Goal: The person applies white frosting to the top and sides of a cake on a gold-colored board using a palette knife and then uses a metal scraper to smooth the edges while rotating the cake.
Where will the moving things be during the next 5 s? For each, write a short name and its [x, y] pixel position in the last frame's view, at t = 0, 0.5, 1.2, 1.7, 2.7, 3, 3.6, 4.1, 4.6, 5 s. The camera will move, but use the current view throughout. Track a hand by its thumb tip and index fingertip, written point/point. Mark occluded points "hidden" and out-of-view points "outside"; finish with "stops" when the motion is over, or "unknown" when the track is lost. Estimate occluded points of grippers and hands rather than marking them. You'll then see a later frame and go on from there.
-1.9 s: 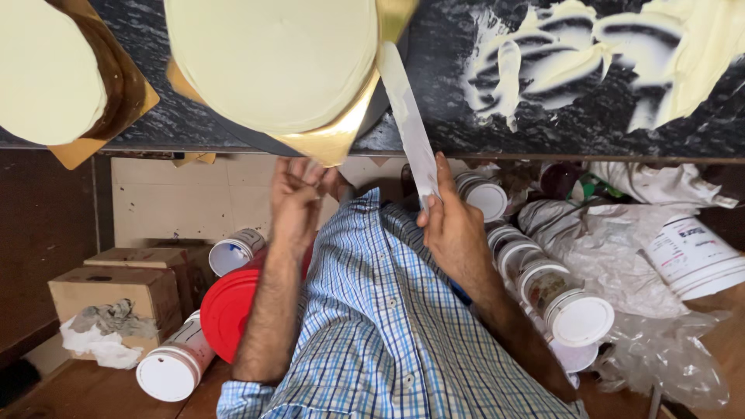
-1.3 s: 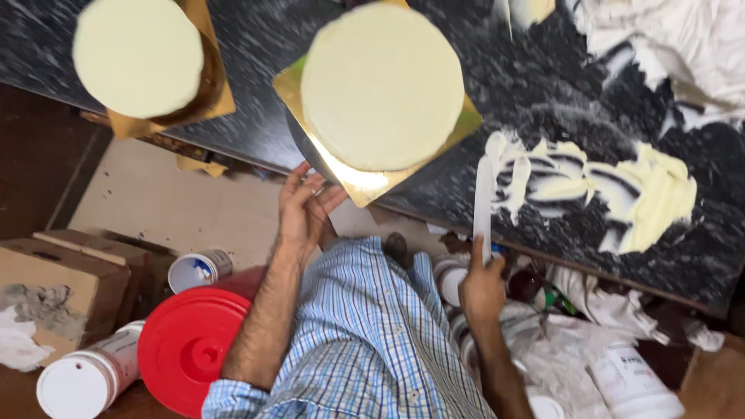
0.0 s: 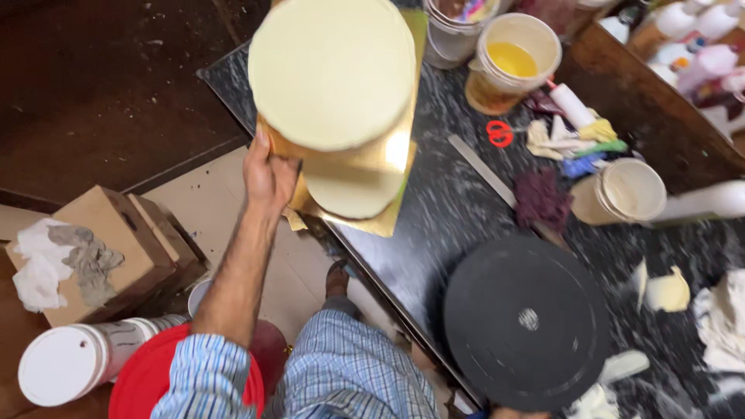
round frosted cake on gold board: [334, 72] [313, 26] [329, 33] hidden hidden hidden hidden hidden hidden hidden
round frosted cake on gold board: [353, 186] [353, 186] [361, 157] [362, 224] [509, 266] [521, 273] [517, 278] [493, 259] [516, 292] [540, 284]
palette knife with blue handle: [617, 368] [617, 368] [617, 368] [563, 359] [564, 418] outside outside outside outside outside
round black cake turntable: [527, 319] [527, 319] [527, 319] [527, 319] [527, 319] [527, 319] [527, 319] [527, 319] [517, 305] [489, 297]
left hand: [261, 131]/[276, 114] [275, 68]/[289, 63] [299, 188]/[309, 187] [331, 235]/[332, 228] [424, 292]/[423, 285] [440, 305]/[431, 299] [436, 292]/[437, 284] [432, 277]/[427, 274] [420, 242]/[426, 248] [468, 306]/[474, 309]
right hand: [494, 364]/[504, 356] [462, 275]/[474, 268] [463, 279]/[478, 273] [511, 383]/[531, 378] outside outside outside outside outside outside

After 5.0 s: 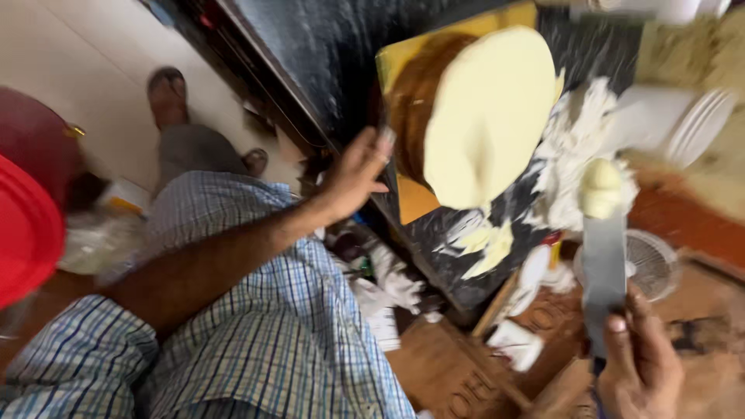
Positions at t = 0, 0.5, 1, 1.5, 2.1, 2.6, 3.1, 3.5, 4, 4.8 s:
round frosted cake on gold board: [475, 116] [457, 148] [457, 142] [476, 168] [415, 93] [397, 112] [396, 128] [455, 157] [519, 196] [515, 189]
palette knife with blue handle: [604, 285] [539, 152] [530, 165] [522, 330] [502, 316] [460, 319] [459, 307] [513, 357] [561, 223] [560, 247]
round black cake turntable: [402, 122] [423, 125] [427, 121] [429, 136] [402, 109] [392, 131] [390, 144] [416, 166] [472, 167] [469, 166]
left hand: [383, 141]/[380, 137] [402, 141]/[395, 154] [405, 135]/[396, 149] [423, 136]/[410, 118] [285, 161]/[278, 143] [368, 191]/[357, 148] [370, 167]/[380, 130] [376, 171]/[359, 144] [439, 209]/[432, 202] [451, 185]/[443, 183]
right hand: [612, 316]/[625, 283] [542, 160]/[517, 124] [529, 166]/[502, 135] [528, 368]/[522, 341] [475, 318]/[487, 310] [436, 305]/[438, 308] [440, 307]/[446, 293] [515, 370]/[516, 346] [577, 245]/[550, 209] [564, 253]/[531, 222]

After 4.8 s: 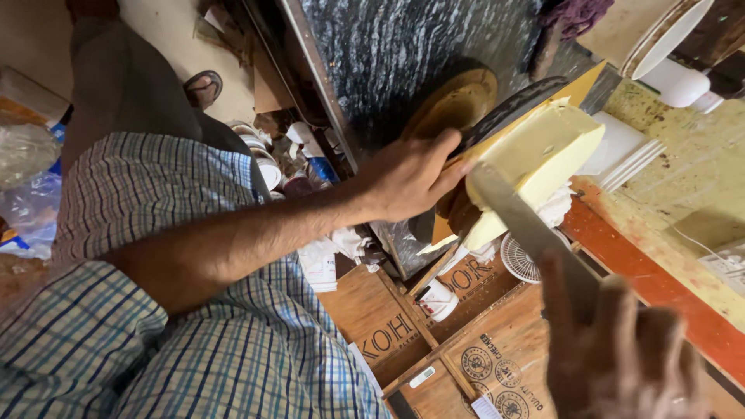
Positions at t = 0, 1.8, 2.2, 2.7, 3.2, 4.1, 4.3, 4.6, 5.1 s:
round frosted cake on gold board: [524, 169] [470, 81] [471, 81] [468, 81] [484, 134] [514, 222] [523, 227] [517, 213] [490, 197]
palette knife with blue handle: [559, 256] [438, 240] [439, 256] [439, 246] [477, 307] [548, 289] [585, 284] [512, 334] [488, 298]
round black cake turntable: [477, 126] [448, 96] [453, 97] [450, 98] [444, 136] [477, 168] [485, 174] [468, 188] [457, 192]
left hand: [465, 165]/[451, 157] [405, 157]/[420, 110] [410, 182]/[419, 127] [414, 157]/[425, 120] [424, 136]/[417, 120] [498, 189]/[484, 187] [506, 191]/[492, 187] [525, 165]/[496, 175] [485, 170]/[506, 153]
right hand: [592, 305]/[563, 256] [429, 246]/[437, 239] [434, 256]/[443, 254] [430, 259]/[438, 250] [476, 317]/[480, 301] [575, 328]/[560, 288] [594, 322]/[586, 280] [521, 361]/[513, 322] [450, 317]/[474, 304]

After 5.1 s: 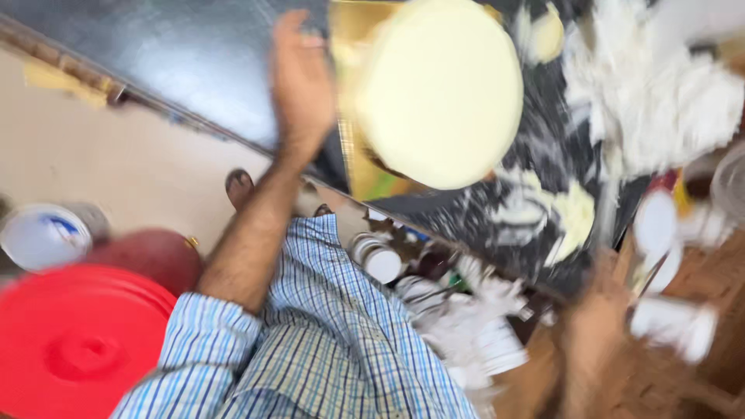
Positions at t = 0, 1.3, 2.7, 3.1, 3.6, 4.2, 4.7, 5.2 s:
round frosted cake on gold board: [433, 93] [393, 56] [418, 77] [416, 84] [413, 103] [401, 93] [446, 71] [481, 81]
palette knife with blue handle: [605, 233] [539, 184] [478, 239] [561, 242] [520, 264] [513, 252] [613, 248] [489, 87]
round black cake turntable: [390, 111] [390, 78] [413, 100] [419, 98] [410, 116] [403, 106] [408, 92] [432, 83]
left hand: [310, 48]/[302, 20] [329, 144]/[330, 132] [377, 149]/[365, 119] [370, 170]/[362, 144] [340, 117]/[344, 100] [323, 89]/[335, 91] [368, 132]/[363, 133] [384, 104]/[381, 114]
right hand: [567, 291]/[582, 251] [529, 204]/[546, 194] [481, 259]/[480, 255] [552, 269]/[561, 251] [504, 283]/[518, 262] [510, 278]/[513, 260] [621, 280]/[622, 242] [536, 109]/[502, 75]

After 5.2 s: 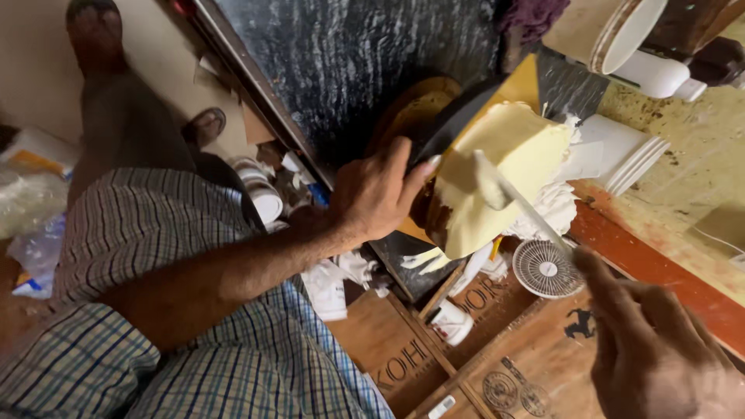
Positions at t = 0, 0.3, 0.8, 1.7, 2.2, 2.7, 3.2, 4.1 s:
round frosted cake on gold board: [501, 175] [495, 179] [487, 184] [461, 196] [464, 142] [403, 61] [408, 66] [370, 113]
palette knife with blue handle: [561, 244] [560, 215] [551, 208] [462, 338] [406, 308] [417, 260] [421, 246] [394, 277]
round black cake turntable: [448, 134] [447, 134] [444, 139] [413, 169] [426, 148] [389, 82] [396, 84] [354, 124]
left hand: [426, 162]/[406, 158] [434, 153]/[419, 158] [437, 141]/[420, 146] [475, 114]/[437, 116] [412, 94]/[402, 57] [325, 37]/[324, 42] [330, 61]/[337, 32] [319, 34]/[313, 26]
right hand: [600, 303]/[587, 253] [599, 272]/[568, 220] [599, 264]/[551, 224] [479, 376]/[471, 343] [398, 320]/[402, 308] [409, 269]/[418, 260] [418, 261]/[421, 252] [398, 283]/[401, 269]

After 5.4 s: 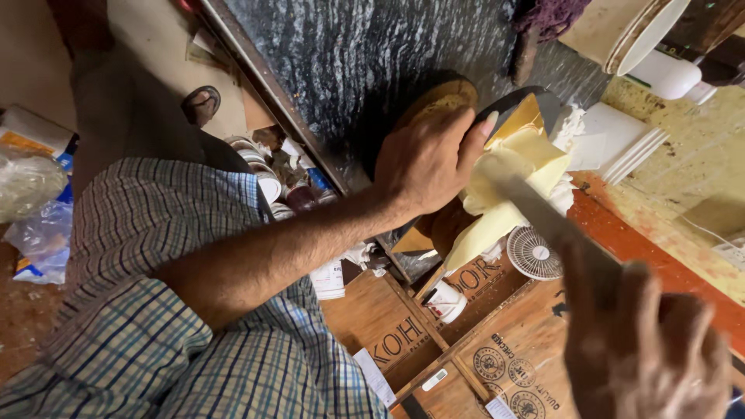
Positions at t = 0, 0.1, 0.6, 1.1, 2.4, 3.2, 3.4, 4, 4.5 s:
round frosted cake on gold board: [503, 192] [510, 189] [507, 202] [513, 244] [470, 98] [481, 125] [478, 142] [506, 184] [511, 141]
palette knife with blue handle: [568, 239] [606, 219] [585, 226] [500, 369] [439, 247] [440, 250] [417, 229] [421, 240] [408, 240]
round black cake turntable: [463, 130] [469, 128] [469, 146] [473, 211] [448, 112] [465, 136] [462, 151] [489, 190] [489, 155]
left hand: [489, 121]/[468, 137] [486, 123]/[465, 137] [496, 126]/[475, 132] [542, 148]/[506, 151] [459, 167]/[444, 113] [477, 151]/[450, 121] [465, 143]/[446, 120] [496, 174]/[475, 148] [493, 174]/[476, 129]
right hand: [619, 289]/[580, 241] [640, 278]/[597, 232] [631, 284]/[590, 238] outside/[523, 388] [430, 261]/[436, 249] [434, 256]/[444, 251] [406, 244]/[419, 237] [399, 247]/[425, 242] [401, 254]/[400, 244]

